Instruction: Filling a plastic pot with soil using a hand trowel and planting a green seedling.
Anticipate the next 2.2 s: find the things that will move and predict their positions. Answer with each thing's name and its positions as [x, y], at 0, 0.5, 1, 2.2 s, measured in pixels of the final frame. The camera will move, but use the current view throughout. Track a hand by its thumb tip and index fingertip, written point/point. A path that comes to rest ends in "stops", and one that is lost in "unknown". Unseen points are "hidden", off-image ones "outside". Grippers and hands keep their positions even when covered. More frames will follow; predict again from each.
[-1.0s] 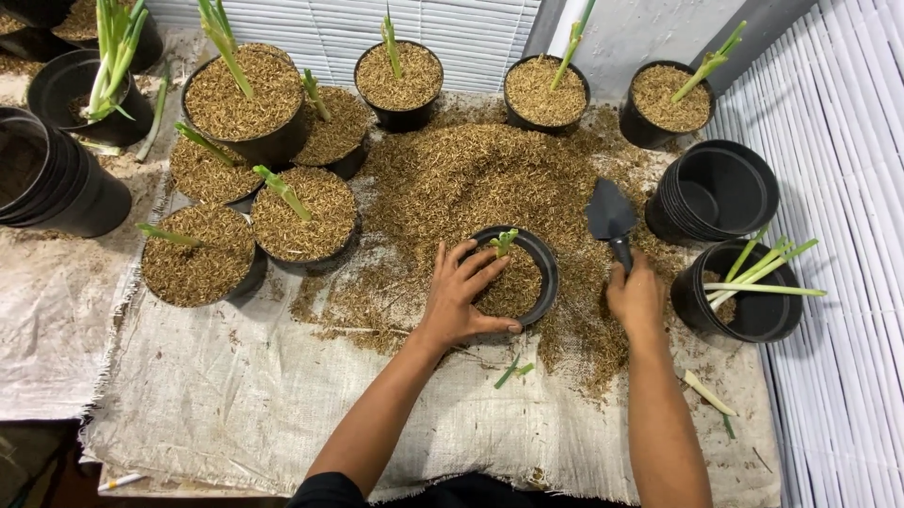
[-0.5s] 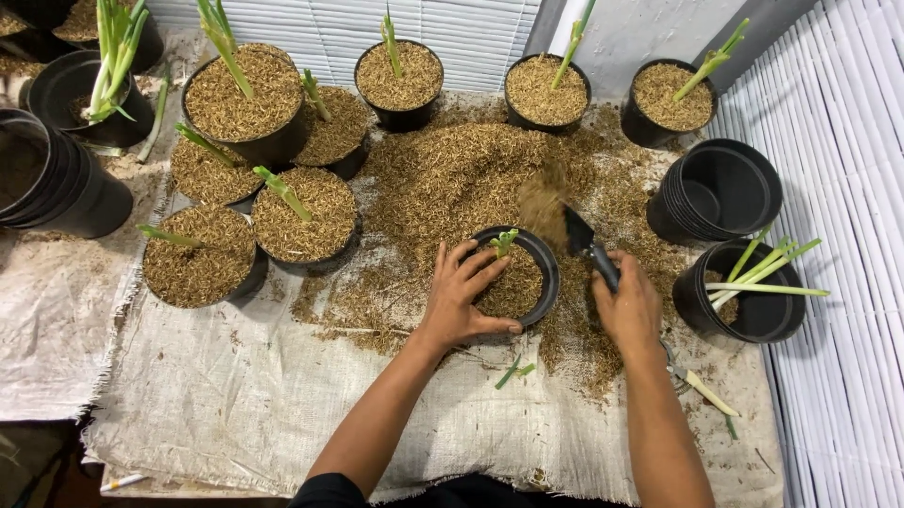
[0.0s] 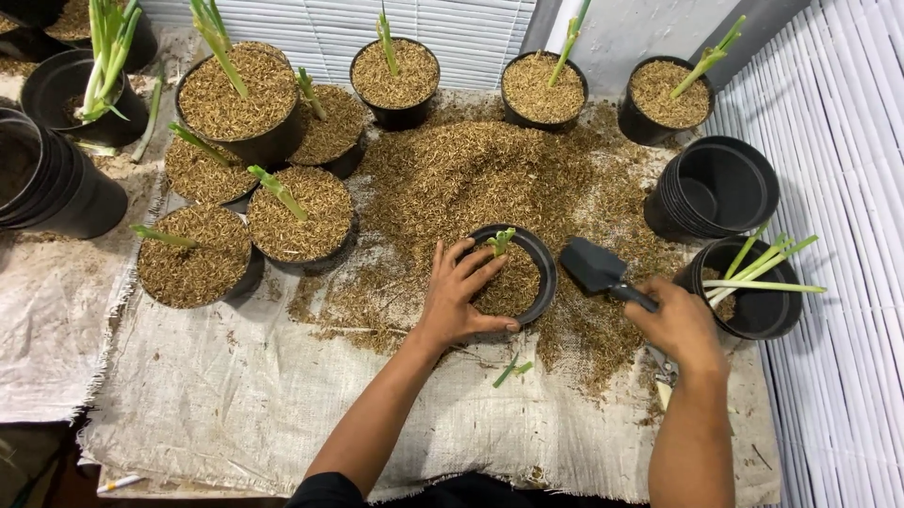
black hand trowel: [602, 272] [568, 252] [563, 248] [604, 200]
right hand: [621, 318]/[637, 308] [577, 279]/[584, 265] [564, 278]/[572, 260] [577, 226]/[580, 225]

